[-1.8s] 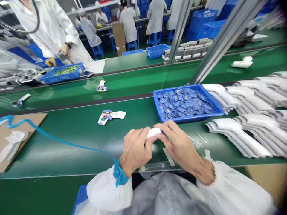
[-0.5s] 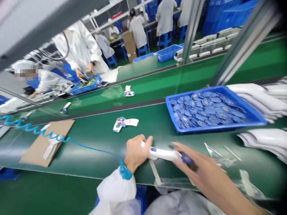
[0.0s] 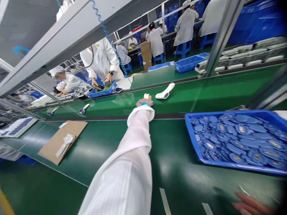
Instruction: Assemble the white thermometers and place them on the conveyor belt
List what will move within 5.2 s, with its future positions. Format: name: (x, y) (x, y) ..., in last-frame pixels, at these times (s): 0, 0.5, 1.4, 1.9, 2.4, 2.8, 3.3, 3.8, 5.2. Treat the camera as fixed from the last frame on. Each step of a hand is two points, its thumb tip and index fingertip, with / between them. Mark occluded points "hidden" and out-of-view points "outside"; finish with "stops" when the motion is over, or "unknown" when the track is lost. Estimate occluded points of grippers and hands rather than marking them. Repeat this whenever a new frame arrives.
thermometer body with circuit board: (147, 97) (164, 116) (193, 214) (196, 214) (196, 210) (186, 205) (176, 200) (151, 175) (199, 205)
white plastic half shell: outside outside outside (264, 212) (189, 203) (184, 199) (178, 194) (153, 175) (198, 203)
left hand: (153, 92)/(150, 96) (162, 115)/(158, 111) (188, 189)/(184, 180) (190, 188)/(195, 189) outside/(197, 189) (187, 203)/(189, 196) (193, 204)/(184, 187) (150, 174)/(149, 161) (185, 178)/(181, 185)

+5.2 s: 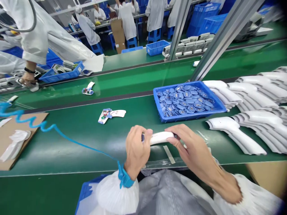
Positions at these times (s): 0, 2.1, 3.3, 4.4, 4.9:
thermometer body with circuit board: (159, 138) (187, 69) stops
thermometer body with circuit board: (88, 89) (115, 79) (157, 136) (138, 141) (129, 149)
bunch of clear film scraps: (202, 136) hidden (228, 140) (206, 160) hidden
left hand: (152, 130)/(150, 136) (118, 80)/(117, 83) (156, 133)/(153, 132) (138, 139)/(135, 137) (128, 150)/(126, 146)
right hand: (167, 136)/(163, 134) (168, 127)/(165, 121) (236, 132)/(234, 131) (205, 155)/(199, 164) unknown

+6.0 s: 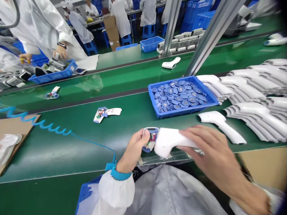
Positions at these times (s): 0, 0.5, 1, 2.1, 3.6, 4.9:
thermometer body with circuit board: (152, 138) (156, 137) hidden (116, 120) (154, 135) (147, 136)
white plastic half shell: (174, 140) (153, 142) hidden (120, 123) (153, 136) (147, 137)
left hand: (149, 129)/(156, 132) (163, 148)/(157, 135) (164, 146)/(165, 143) (124, 128)/(118, 123) (158, 137)/(152, 130) (141, 114)/(139, 127)
right hand: (183, 144)/(182, 134) (157, 135)/(153, 132) (153, 121)/(162, 138) (164, 95)/(164, 97) (157, 137)/(152, 129) (147, 141)/(146, 138)

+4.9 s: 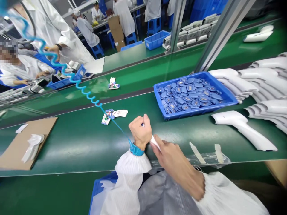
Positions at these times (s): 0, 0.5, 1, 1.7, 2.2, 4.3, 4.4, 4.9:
thermometer body with circuit board: (153, 141) (128, 62) (181, 59) stops
thermometer body with circuit board: (113, 84) (118, 77) (122, 72) (151, 130) (152, 132) (162, 135) (160, 138) (161, 140)
white plastic half shell: (243, 125) (243, 125) (243, 125) (243, 125) (243, 125) hidden (193, 139) (163, 144)
left hand: (147, 117)/(145, 131) (121, 67)/(120, 77) (126, 74)/(123, 73) (153, 134)/(151, 128) (155, 134)/(152, 128) (159, 134)/(160, 130) (161, 135)/(162, 131) (169, 149)/(162, 137)
right hand: (154, 144)/(153, 141) (188, 151)/(182, 139) (187, 137)/(183, 130) (166, 130)/(166, 133) (184, 124)/(191, 132) unknown

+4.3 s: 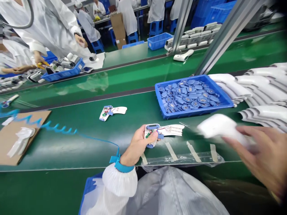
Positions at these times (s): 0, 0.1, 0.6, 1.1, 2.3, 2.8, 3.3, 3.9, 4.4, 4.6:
thermometer body with circuit board: (161, 131) (158, 135) (160, 136) (156, 137) (138, 122) (153, 139) (153, 142) (153, 150) (162, 131) (159, 137)
white plastic half shell: hidden (188, 138) (160, 142) (153, 144) (138, 124) (154, 139) (153, 144) (154, 152) (163, 132) (159, 139)
small blue battery cover: hidden hidden hidden hidden hidden (165, 124) (163, 127) (163, 126) (174, 136) (178, 141)
left hand: (158, 131)/(158, 128) (160, 132)/(160, 129) (167, 146)/(159, 135) (163, 147)/(162, 143) (137, 128)/(134, 124) (159, 134)/(160, 129) (159, 132)/(161, 127) (161, 134)/(163, 133) (161, 134)/(159, 131) (151, 125)/(148, 136)

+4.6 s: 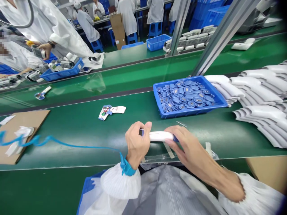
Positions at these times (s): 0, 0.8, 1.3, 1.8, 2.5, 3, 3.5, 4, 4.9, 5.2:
thermometer body with circuit board: (158, 136) (149, 141) (115, 96) (123, 79) stops
thermometer body with circuit board: (111, 110) (111, 110) (111, 110) (118, 118) (151, 127) (157, 130) (164, 133) (163, 133) (165, 141) (163, 137)
white plastic half shell: (158, 138) (150, 140) hidden hidden hidden hidden hidden hidden hidden hidden
white plastic half shell: (267, 113) (267, 113) (267, 113) (267, 113) (267, 113) outside (240, 126) (168, 140) (164, 146) (161, 146)
small blue battery cover: (175, 139) (138, 95) (124, 79) hidden hidden hidden hidden hidden hidden hidden
left hand: (150, 124)/(147, 134) (140, 111)/(138, 126) (101, 87)/(102, 97) unknown
right hand: (166, 139)/(163, 136) (148, 141)/(151, 146) (148, 125)/(147, 118) (128, 113)/(127, 113) (184, 127)/(188, 129) (284, 126)/outside unknown

